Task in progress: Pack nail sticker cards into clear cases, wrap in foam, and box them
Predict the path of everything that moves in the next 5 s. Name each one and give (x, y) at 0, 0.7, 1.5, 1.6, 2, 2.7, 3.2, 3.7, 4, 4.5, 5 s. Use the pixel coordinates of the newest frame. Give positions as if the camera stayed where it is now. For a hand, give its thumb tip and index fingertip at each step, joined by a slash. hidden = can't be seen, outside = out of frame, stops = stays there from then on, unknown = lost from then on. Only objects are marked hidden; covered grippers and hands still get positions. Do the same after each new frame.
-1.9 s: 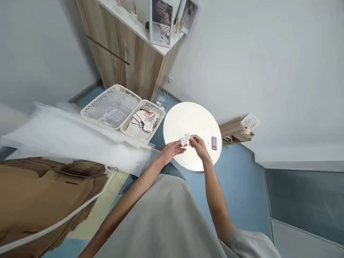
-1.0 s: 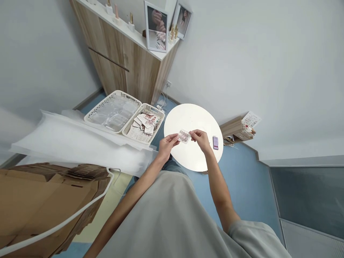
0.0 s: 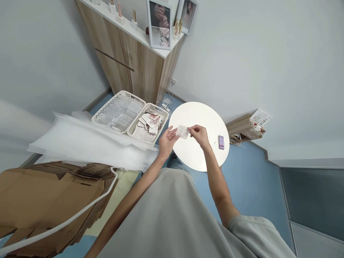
nail sticker card: (182, 132) (181, 131) (188, 132) (188, 133) (182, 135) (174, 137) hidden hidden hidden (178, 139) (178, 139)
clear hinged plastic case: hidden hidden hidden hidden hidden hidden hidden (125, 121) (148, 135) (196, 150) (205, 150)
left hand: (182, 135)/(174, 126) (175, 128)/(177, 130) (189, 136)/(186, 134) (192, 138)/(189, 134) (182, 132)/(181, 133) (165, 134)/(165, 132) (137, 138)/(136, 136) (125, 148)/(123, 146) (148, 139)/(143, 134) (198, 153)/(198, 145) (208, 154)/(205, 146)
right hand: (186, 127)/(189, 132) (186, 132)/(186, 131) (187, 134)/(186, 135) (184, 136)/(182, 136) (185, 135)/(183, 138) (173, 132)/(174, 131) (128, 121)/(129, 116) (123, 125)/(127, 119) (148, 136)/(153, 131) (195, 155)/(197, 151) (204, 156)/(206, 152)

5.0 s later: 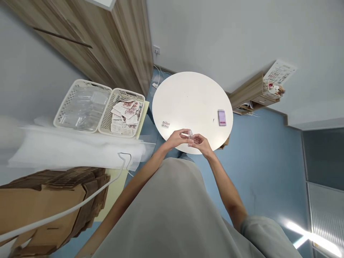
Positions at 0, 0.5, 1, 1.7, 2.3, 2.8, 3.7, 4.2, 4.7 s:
nail sticker card: (166, 124) (166, 124) (166, 124) (166, 124) (167, 123) (186, 129) (217, 132) stops
clear hinged plastic case: (190, 137) (205, 132) (213, 132) (172, 128) (153, 131) (185, 128) (216, 128) stops
left hand: (193, 142)/(192, 131) (209, 133)/(203, 127) (214, 133)/(214, 135) (174, 133)/(171, 124) (153, 133)/(151, 126) (182, 123)/(185, 124) (216, 127)/(212, 125) stops
right hand: (188, 145)/(192, 139) (208, 136)/(207, 132) (220, 123)/(217, 123) (178, 120)/(179, 119) (169, 123)/(171, 122) (190, 126)/(191, 127) (219, 127)/(215, 125) (222, 123)/(217, 124) (223, 126)/(217, 128)

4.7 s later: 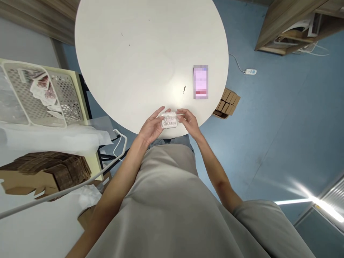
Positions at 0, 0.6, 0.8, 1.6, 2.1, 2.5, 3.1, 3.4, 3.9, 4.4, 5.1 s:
nail sticker card: (169, 121) (173, 112) (174, 110) (166, 110) (137, 115) (118, 112) (113, 113) stops
clear hinged plastic case: (169, 120) (173, 112) (174, 110) (166, 109) (137, 114) (118, 111) (113, 113) stops
white foam sheet: hidden hidden hidden hidden hidden hidden (17, 141) (17, 141) (20, 140) outside outside
left hand: (164, 115)/(165, 106) (171, 113)/(170, 115) (173, 112)/(170, 115) (160, 114)/(158, 113) (131, 119)/(131, 116) (113, 116)/(115, 113) (48, 138)/(53, 133) (53, 145)/(40, 141) (61, 139)/(63, 135) (46, 154)/(44, 153) (29, 158)/(29, 159)
right hand: (177, 114)/(175, 114) (175, 115)/(178, 121) (176, 113)/(179, 120) (171, 113)/(169, 113) (141, 117)/(143, 119) (122, 115)/(124, 118) (70, 134)/(84, 131) (41, 148)/(53, 144) (38, 151)/(49, 148) (19, 156)/(38, 144) outside/(21, 144)

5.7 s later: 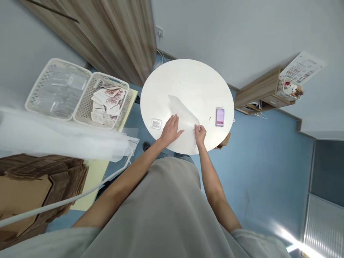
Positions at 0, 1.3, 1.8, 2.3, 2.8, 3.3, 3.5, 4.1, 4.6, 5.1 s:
nail sticker card: (156, 124) (159, 125) (177, 133) (176, 135) hidden hidden hidden hidden hidden hidden
clear hinged plastic case: (156, 124) (159, 125) (177, 133) (176, 135) hidden hidden hidden hidden hidden hidden
white foam sheet: (184, 124) (180, 123) (183, 124) (183, 123) (176, 120) stops
left hand: (182, 129)/(179, 116) (152, 130)/(159, 122) (170, 137)/(177, 131) (171, 138)/(176, 130) (170, 133)/(169, 134) (167, 134)/(167, 135) (167, 133)/(167, 135) (167, 132)/(173, 130) (165, 142)/(175, 132) (167, 138)/(174, 131)
right hand: (196, 124)/(197, 130) (190, 138)/(191, 137) (190, 142)/(189, 143) (182, 139)/(181, 140) (169, 137)/(168, 141) (177, 136)/(178, 137) (177, 136)/(177, 137) (177, 136)/(179, 137) (178, 136)/(179, 137) (182, 134)/(180, 134)

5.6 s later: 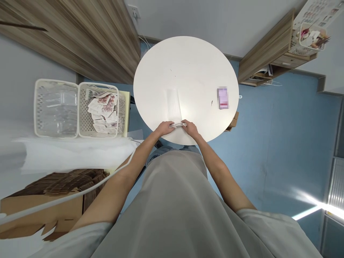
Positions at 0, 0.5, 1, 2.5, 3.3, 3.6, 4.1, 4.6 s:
white foam sheet: (174, 110) (173, 109) (173, 109) (174, 117) (175, 126) (173, 123) (170, 123) (175, 122)
left hand: (174, 128)/(176, 124) (171, 122)/(171, 123) (169, 120)/(167, 118) (172, 124)/(169, 117) (173, 135)/(173, 127) (172, 125)/(169, 129) (170, 126)/(165, 127) (171, 126)/(170, 121)
right hand: (183, 125)/(181, 123) (181, 120)/(180, 120) (181, 118)/(178, 117) (181, 122)/(179, 116) (180, 134)/(178, 128) (177, 123)/(178, 123) (175, 123)/(170, 120) (176, 126)/(178, 126)

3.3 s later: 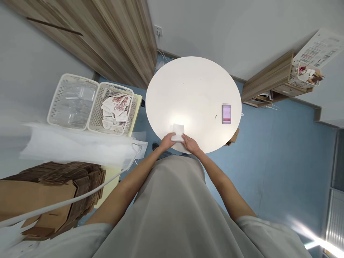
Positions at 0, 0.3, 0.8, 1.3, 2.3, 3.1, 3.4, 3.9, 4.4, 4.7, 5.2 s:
white foam sheet: (178, 133) (177, 130) (173, 130) (178, 130) (158, 125) stops
flat brown cardboard box blank: (33, 204) (33, 204) (33, 204) (33, 204) (33, 204) (33, 204) (30, 209) (31, 207) (14, 223) outside (49, 179)
left hand: (175, 141)/(176, 134) (175, 132)/(172, 135) (173, 133)/(168, 133) (174, 133)/(175, 127) (149, 133)/(148, 131) (96, 187)/(96, 183) (77, 196)/(71, 195) (72, 199)/(82, 193) (56, 216)/(58, 203) outside (85, 194)/(97, 177)
right hand: (182, 141)/(180, 136) (181, 131)/(182, 131) (179, 130)/(174, 127) (179, 134)/(181, 133) (170, 134)/(174, 135) (137, 164)/(141, 160) (105, 188)/(108, 181) (88, 197)/(82, 189) (100, 192)/(96, 187) (90, 199)/(85, 192) (108, 164)/(119, 157)

